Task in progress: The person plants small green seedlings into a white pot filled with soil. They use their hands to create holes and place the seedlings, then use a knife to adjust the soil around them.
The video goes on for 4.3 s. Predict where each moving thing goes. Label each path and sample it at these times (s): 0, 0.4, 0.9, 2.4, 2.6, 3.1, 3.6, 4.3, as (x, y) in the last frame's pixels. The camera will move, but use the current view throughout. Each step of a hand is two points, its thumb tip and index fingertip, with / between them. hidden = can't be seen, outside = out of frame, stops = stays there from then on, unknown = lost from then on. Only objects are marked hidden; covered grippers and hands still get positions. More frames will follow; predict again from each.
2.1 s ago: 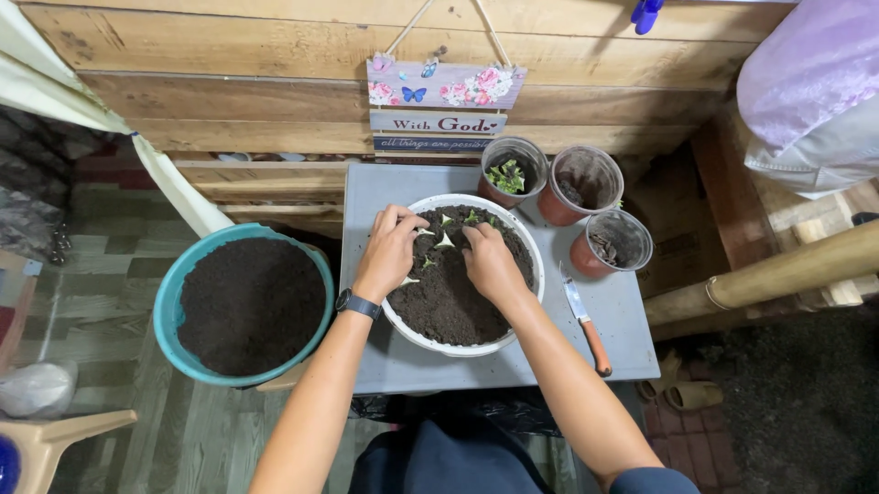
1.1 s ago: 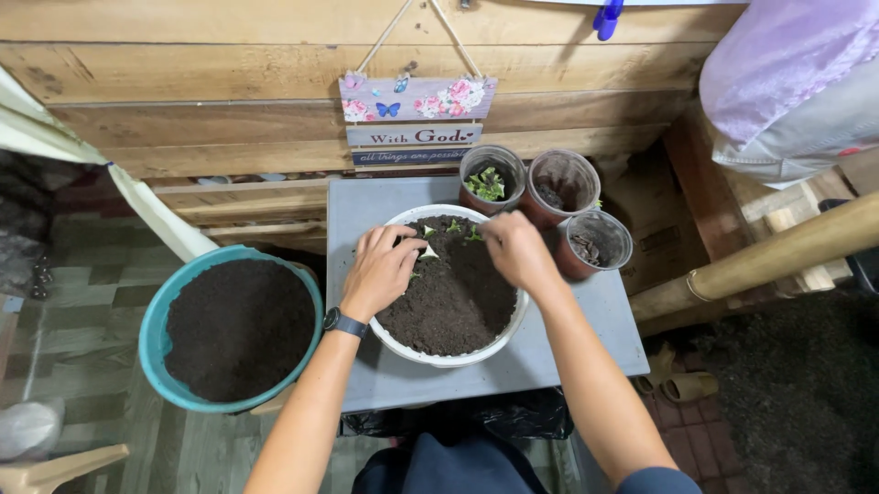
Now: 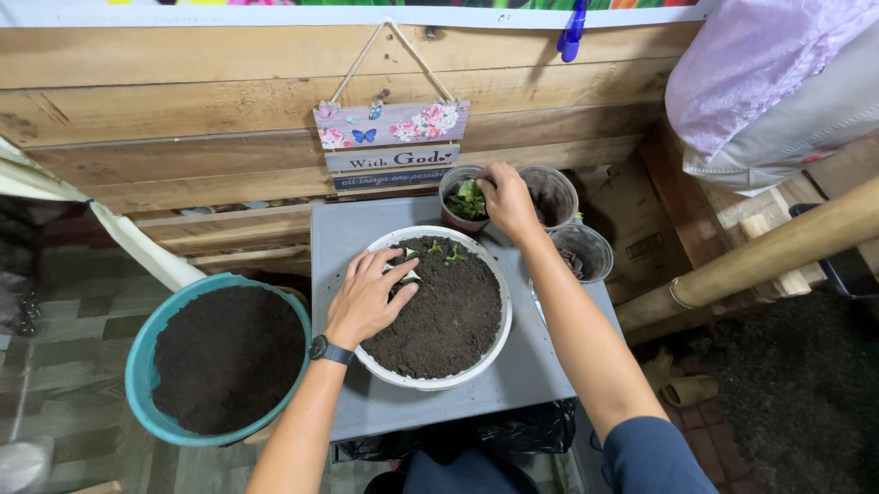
small green seedling: (471, 192) (442, 256) (436, 287) (427, 286) (422, 289) (443, 268) stops
left hand: (414, 288)/(415, 262) (412, 283)/(410, 255) (421, 291)/(422, 282) (414, 287)/(413, 272) (416, 287)/(411, 270) (412, 284)/(409, 263) (434, 298)/(425, 265) (433, 300)/(425, 270)
right hand: (479, 183)/(482, 179) (459, 254)/(460, 250) (447, 275)/(445, 271) (437, 294)/(438, 277) (438, 300)/(434, 286) (453, 278)/(458, 268) (452, 287)/(454, 276) (448, 288)/(450, 278)

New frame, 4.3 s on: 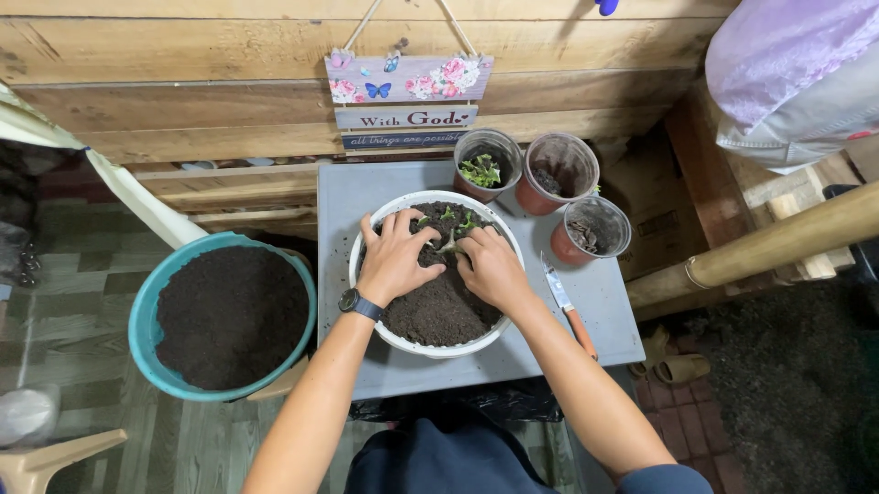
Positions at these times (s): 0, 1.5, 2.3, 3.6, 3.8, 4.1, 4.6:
right hand: (458, 260)/(461, 249) (474, 261)/(484, 238) (463, 263)/(470, 232) (459, 260)/(477, 248) (465, 253)/(478, 240) (463, 255)/(469, 235) (460, 254)/(463, 239)

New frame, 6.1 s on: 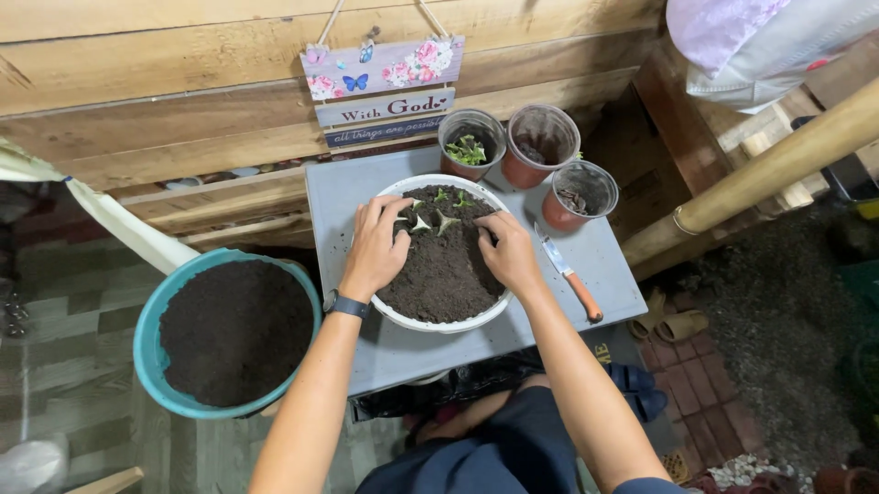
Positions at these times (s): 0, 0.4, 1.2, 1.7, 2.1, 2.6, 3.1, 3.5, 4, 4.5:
left hand: (400, 234)/(409, 203) (414, 221)/(394, 186) (441, 187)/(441, 179) (368, 201)/(375, 187) (379, 204)/(387, 198) (383, 203)/(390, 199) (384, 206)/(390, 204) (399, 221)/(405, 208) (388, 216)/(395, 200) (374, 212)/(383, 191)
right hand: (482, 233)/(479, 222) (486, 237)/(478, 224) (506, 213)/(493, 192) (501, 242)/(482, 214) (465, 265)/(452, 239) (448, 295)/(431, 284) (457, 287)/(445, 266) (435, 221)/(425, 213) (421, 211)/(420, 202) (420, 231)/(399, 227)

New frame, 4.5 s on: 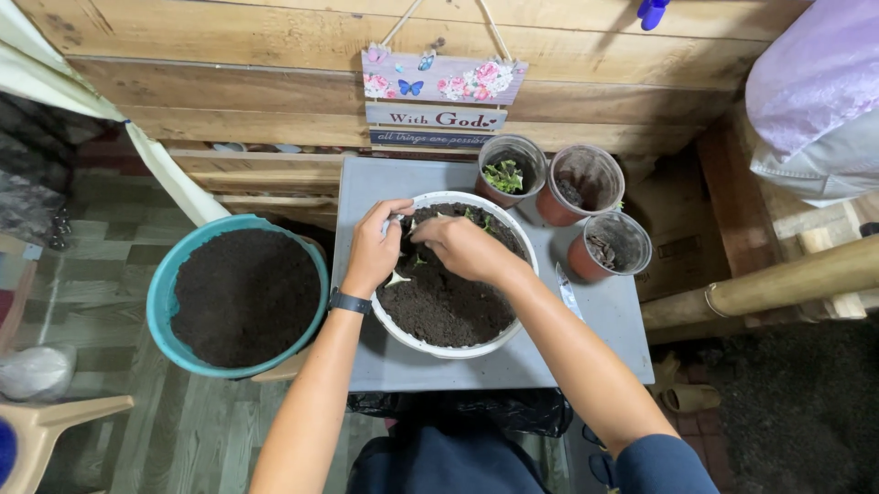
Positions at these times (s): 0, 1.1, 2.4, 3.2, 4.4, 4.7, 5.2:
left hand: (394, 220)/(408, 201) (405, 228)/(416, 215) (444, 269)/(436, 253) (426, 265)/(429, 252) (413, 261)/(411, 252) (412, 256)/(407, 251) (391, 259)/(397, 250)
right hand: (435, 248)/(415, 240) (425, 268)/(425, 258) (465, 291)/(463, 283) (509, 177)/(505, 168) (429, 262)/(427, 256) (429, 264)/(426, 247) (434, 259)/(435, 251)

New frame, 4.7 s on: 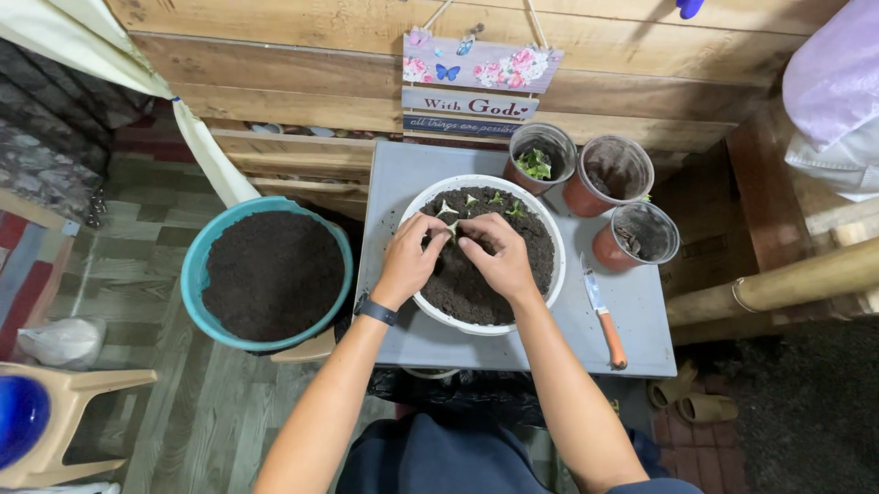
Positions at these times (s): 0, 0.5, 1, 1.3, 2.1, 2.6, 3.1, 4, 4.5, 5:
small green seedling: (452, 229) (466, 229) (430, 268) (427, 273) stops
left hand: (446, 234)/(441, 230) (425, 236)/(431, 228) (424, 280)/(420, 268) (421, 278)/(421, 277) (416, 279)/(416, 274) (413, 273)/(411, 264) (411, 275)/(411, 271) (412, 256)/(413, 237) (413, 247)/(414, 234) (409, 249)/(406, 228)
right hand: (462, 243)/(459, 226) (465, 240)/(466, 233) (440, 276)/(439, 266) (438, 282)/(437, 270) (458, 291)/(459, 264) (466, 286)/(466, 255) (465, 315)/(462, 266) (468, 241)/(462, 230) (502, 309)/(490, 285) (429, 228)/(415, 217)

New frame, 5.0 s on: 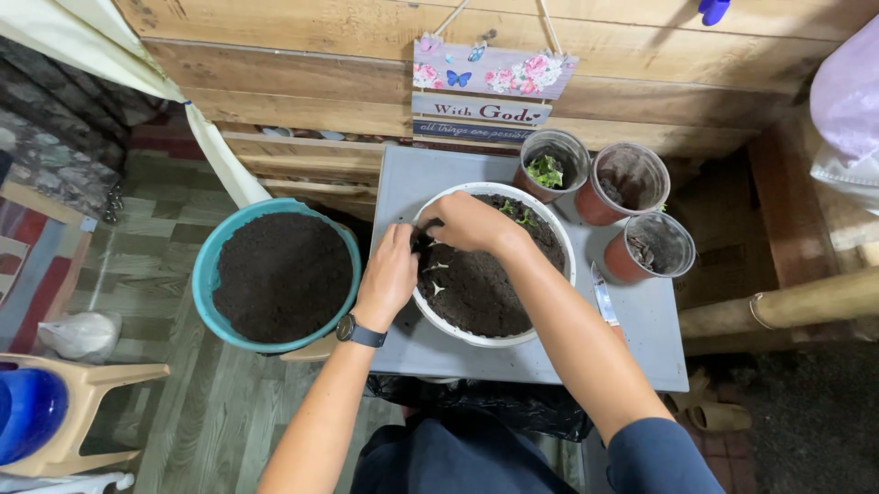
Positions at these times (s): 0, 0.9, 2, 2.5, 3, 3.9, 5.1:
small green seedling: hidden hidden hidden hidden (543, 156) (519, 257) (510, 269)
left hand: (413, 256)/(410, 235) (447, 226)/(461, 213) (480, 255)/(484, 240) (477, 255)/(481, 243) (473, 252)/(477, 242) (490, 293)/(487, 273) (473, 275)/(476, 255)
right hand: (434, 235)/(420, 224) (523, 225)/(517, 214) (514, 287)/(505, 273) (535, 172)/(531, 163) (562, 165)/(560, 155) (530, 260)/(535, 257) (520, 274)/(523, 264)

